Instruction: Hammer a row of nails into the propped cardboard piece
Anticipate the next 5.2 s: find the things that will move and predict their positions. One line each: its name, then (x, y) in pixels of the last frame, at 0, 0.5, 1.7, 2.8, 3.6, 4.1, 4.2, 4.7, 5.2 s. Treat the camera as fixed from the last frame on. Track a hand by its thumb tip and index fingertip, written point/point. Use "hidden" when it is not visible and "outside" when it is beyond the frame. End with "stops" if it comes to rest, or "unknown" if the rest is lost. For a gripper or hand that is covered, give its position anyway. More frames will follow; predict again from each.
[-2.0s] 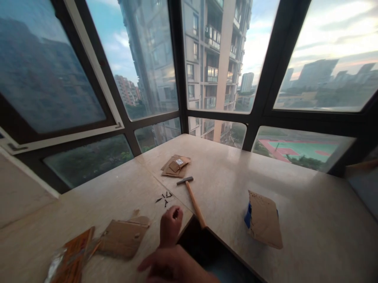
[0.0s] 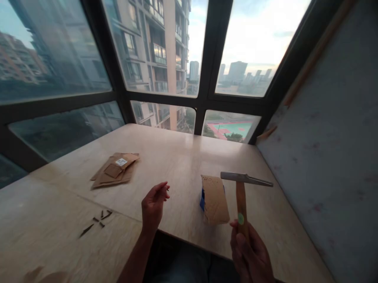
wooden-handled hammer: (242, 209) (258, 203) (242, 195) (240, 195) (235, 198) (235, 200) (235, 201) (235, 201) (238, 199)
small black nail: (165, 191) (209, 176) (218, 172) (218, 178) (213, 178) (213, 180) (214, 181) (214, 182) (220, 183)
left hand: (166, 188)/(166, 184) (211, 176)/(209, 171) (221, 172)/(218, 172) (218, 178)/(220, 177) (213, 177)/(211, 177) (213, 179)/(212, 178) (213, 180)/(212, 179) (213, 181)/(213, 180) (219, 181)/(221, 182)
right hand: (236, 233)/(231, 223) (253, 215)/(249, 211) (237, 194)/(236, 194) (235, 195)/(235, 194) (227, 205)/(229, 199) (229, 211)/(228, 201) (228, 211)/(228, 202) (226, 215)/(229, 202) (233, 202)/(231, 200)

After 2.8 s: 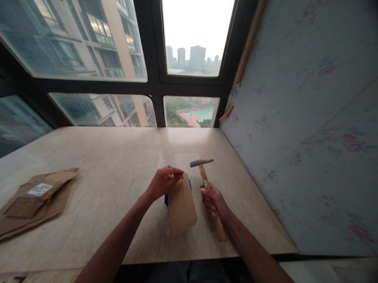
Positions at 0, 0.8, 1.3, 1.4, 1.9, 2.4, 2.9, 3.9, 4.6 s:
wooden-handled hammer: (207, 188) (202, 194) (201, 196) (201, 197) (201, 197) (204, 194) (202, 195) (203, 193) (207, 191)
small black nail: (182, 176) (176, 178) (176, 180) (177, 181) (177, 183) (183, 182) (167, 181) (172, 178) (184, 175)
left hand: (181, 176)/(184, 174) (175, 177)/(175, 176) (175, 180)/(174, 179) (175, 181)/(175, 179) (175, 181)/(176, 180) (182, 181)/(185, 180) (166, 181)/(164, 179) (171, 178)/(172, 176) (183, 177)/(184, 171)
right hand: (202, 189)/(203, 187) (193, 206)/(198, 194) (195, 214)/(197, 198) (194, 213)/(196, 198) (193, 218)/(197, 199) (199, 200)/(199, 195) (193, 209)/(198, 196) (197, 195)/(199, 194) (202, 189)/(203, 191)

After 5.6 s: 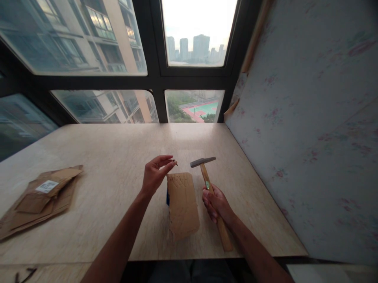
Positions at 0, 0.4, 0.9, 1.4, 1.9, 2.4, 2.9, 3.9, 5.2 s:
wooden-handled hammer: (210, 189) (208, 191) (207, 192) (206, 191) (207, 191) (207, 191) (223, 186) (214, 188) (213, 191)
small black nail: (177, 164) (182, 175) (186, 177) (187, 176) (189, 177) (189, 179) (187, 178) (188, 178) (190, 177)
left hand: (176, 163)/(173, 158) (183, 174)/(181, 169) (185, 178)/(185, 173) (186, 178)/(185, 173) (187, 179)/(189, 175) (187, 179)/(189, 176) (186, 179)/(187, 175) (187, 180)/(186, 171) (188, 180)/(191, 167)
right hand: (203, 189)/(205, 190) (199, 199)/(204, 191) (196, 203)/(201, 193) (196, 202)/(202, 192) (196, 203)/(202, 193) (197, 201)/(203, 191) (222, 195)/(220, 199) (212, 197)/(220, 208) (199, 196)/(207, 196)

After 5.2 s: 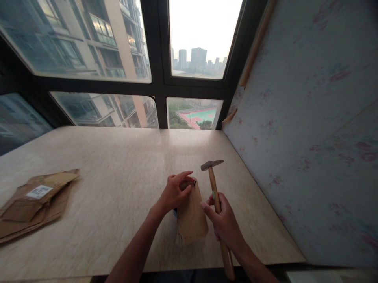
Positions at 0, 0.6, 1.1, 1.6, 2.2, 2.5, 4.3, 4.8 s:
wooden-handled hammer: (216, 197) (213, 198) (212, 198) (211, 197) (209, 195) (207, 197) hidden hidden
left hand: (191, 186)/(194, 173) (193, 183)/(197, 183) (192, 183)/(195, 183) (192, 185)/(194, 182) (184, 182)/(186, 178) (183, 181)/(184, 177) outside outside
right hand: (203, 202)/(210, 202) (200, 200)/(207, 199) (200, 200)/(207, 198) (200, 199)/(206, 198) (196, 199)/(204, 195) (194, 201)/(201, 196) unknown

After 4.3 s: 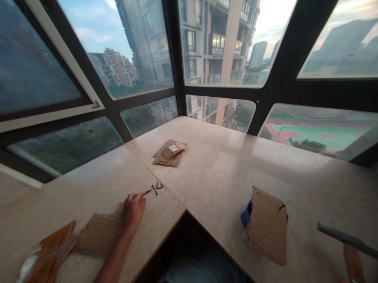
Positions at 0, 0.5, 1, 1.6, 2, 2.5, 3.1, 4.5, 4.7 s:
small black nail: (147, 192) (146, 195) (189, 185) (254, 190) (273, 196) (272, 188) (273, 192) (276, 199) (276, 200)
left hand: (144, 196)/(144, 195) (145, 195)/(145, 196) (189, 187)/(184, 185) (254, 191)/(246, 188) (279, 191)/(268, 190) (278, 189)/(267, 182) (278, 189)/(269, 183) (273, 197)/(276, 199) (273, 198)/(275, 199)

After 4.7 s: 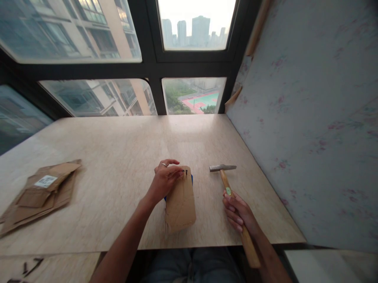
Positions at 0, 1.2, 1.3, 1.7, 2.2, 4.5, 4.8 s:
wooden-handled hammer: (229, 192) (224, 189) (218, 187) (213, 189) (213, 186) hidden (208, 231)
small black nail: hidden hidden hidden hidden hidden outside (12, 273)
left hand: (180, 172)/(183, 172) (182, 173)/(185, 173) (182, 173)/(185, 173) (182, 174)/(186, 175) (182, 174)/(186, 173) outside outside/(6, 274)
right hand: (227, 195)/(226, 197) (221, 198)/(222, 205) (214, 199)/(221, 210) (208, 196)/(217, 206) (209, 194)/(218, 204) unknown

